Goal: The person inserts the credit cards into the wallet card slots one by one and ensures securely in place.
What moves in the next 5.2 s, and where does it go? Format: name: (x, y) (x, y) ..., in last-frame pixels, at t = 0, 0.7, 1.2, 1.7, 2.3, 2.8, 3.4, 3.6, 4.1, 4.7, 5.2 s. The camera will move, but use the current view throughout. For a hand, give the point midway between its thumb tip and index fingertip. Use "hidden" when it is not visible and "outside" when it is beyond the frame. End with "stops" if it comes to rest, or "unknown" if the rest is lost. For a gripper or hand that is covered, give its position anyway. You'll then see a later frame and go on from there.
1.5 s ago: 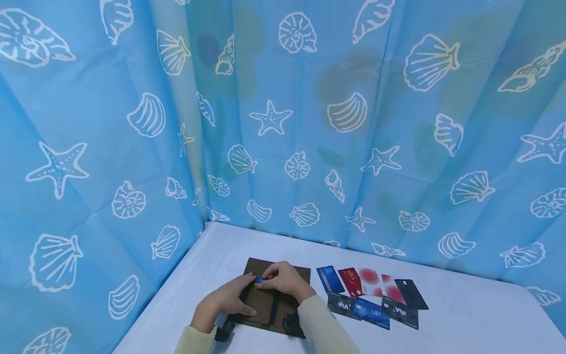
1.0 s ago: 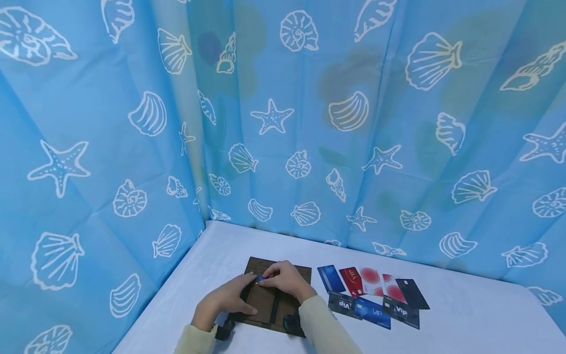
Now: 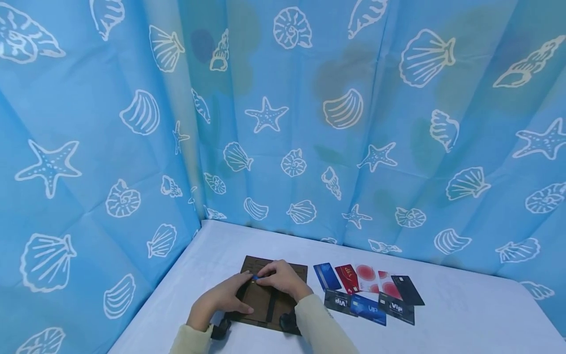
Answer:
right hand: (263, 275) (264, 275) (263, 275) (267, 273) (299, 270) (327, 272) (346, 278) (359, 279) (362, 296) stops

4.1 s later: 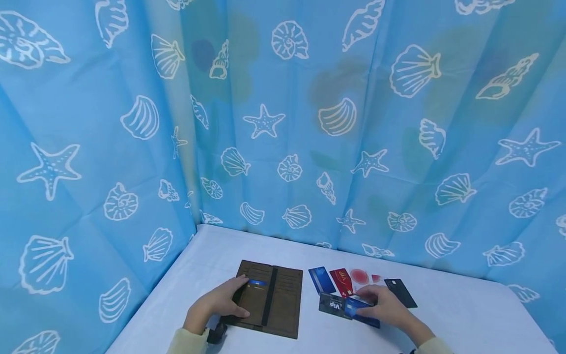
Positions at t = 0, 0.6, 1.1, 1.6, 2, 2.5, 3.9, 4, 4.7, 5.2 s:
dark gray VIP card: (376, 324) (376, 324) (376, 324) (376, 324) (376, 324) (376, 324) (375, 302) (376, 304) (361, 295) (349, 283)
right hand: (356, 298) (356, 303) (356, 302) (354, 299) (354, 300) (366, 290) (379, 296) (379, 296) (370, 277) (359, 265)

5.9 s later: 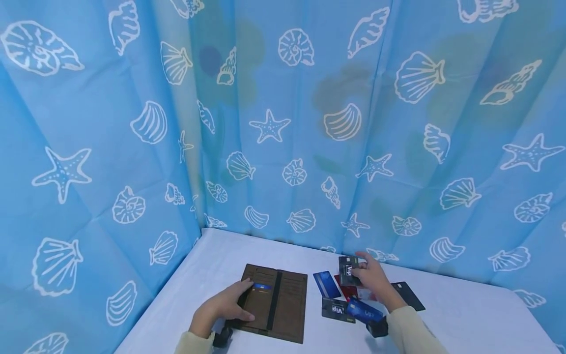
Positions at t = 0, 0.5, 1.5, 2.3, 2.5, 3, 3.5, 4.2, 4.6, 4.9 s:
dark gray VIP card: (350, 270) (338, 265) (326, 261) (299, 262) (291, 262) (277, 263) (269, 266) (267, 268) stops
right hand: (356, 257) (345, 253) (337, 250) (309, 252) (302, 254) (289, 256) (282, 258) (278, 261) stops

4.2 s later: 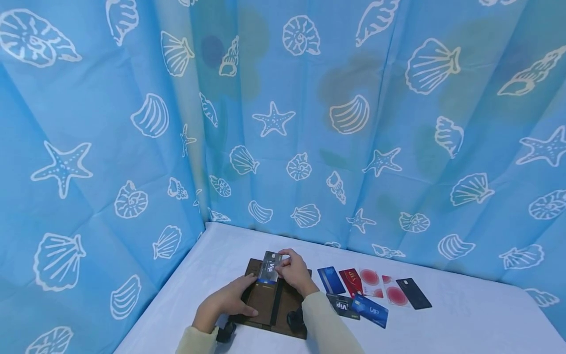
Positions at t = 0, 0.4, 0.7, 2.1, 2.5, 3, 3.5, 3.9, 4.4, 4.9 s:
dark gray VIP card: (270, 266) (270, 268) (270, 268) (268, 270) (267, 273) (266, 275) (267, 277) stops
right hand: (282, 257) (282, 259) (281, 260) (277, 268) (277, 269) (277, 270) stops

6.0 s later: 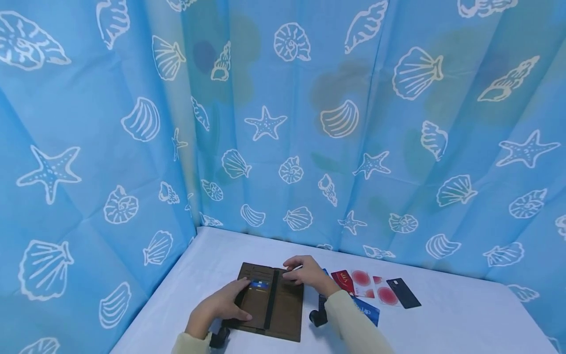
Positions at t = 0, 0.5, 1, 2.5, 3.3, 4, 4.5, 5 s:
right hand: (288, 266) (322, 261) (353, 262) (399, 271) (399, 277) stops

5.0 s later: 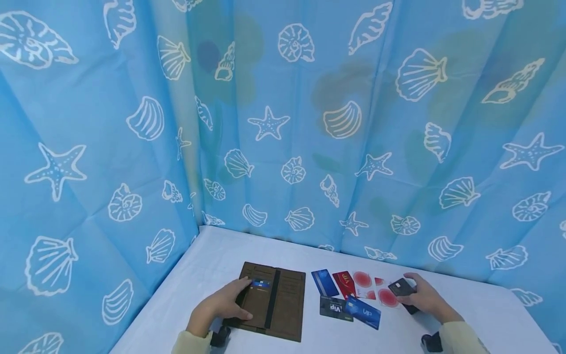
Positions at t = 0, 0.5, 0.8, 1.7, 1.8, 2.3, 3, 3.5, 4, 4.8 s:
plain black chip card: (405, 295) (409, 294) (406, 286) (375, 268) (370, 266) (350, 260) (325, 254) (309, 253) (293, 252) (277, 261)
right hand: (400, 282) (405, 277) (403, 269) (374, 253) (371, 252) (351, 246) (329, 241) (313, 240) (299, 239) (285, 248)

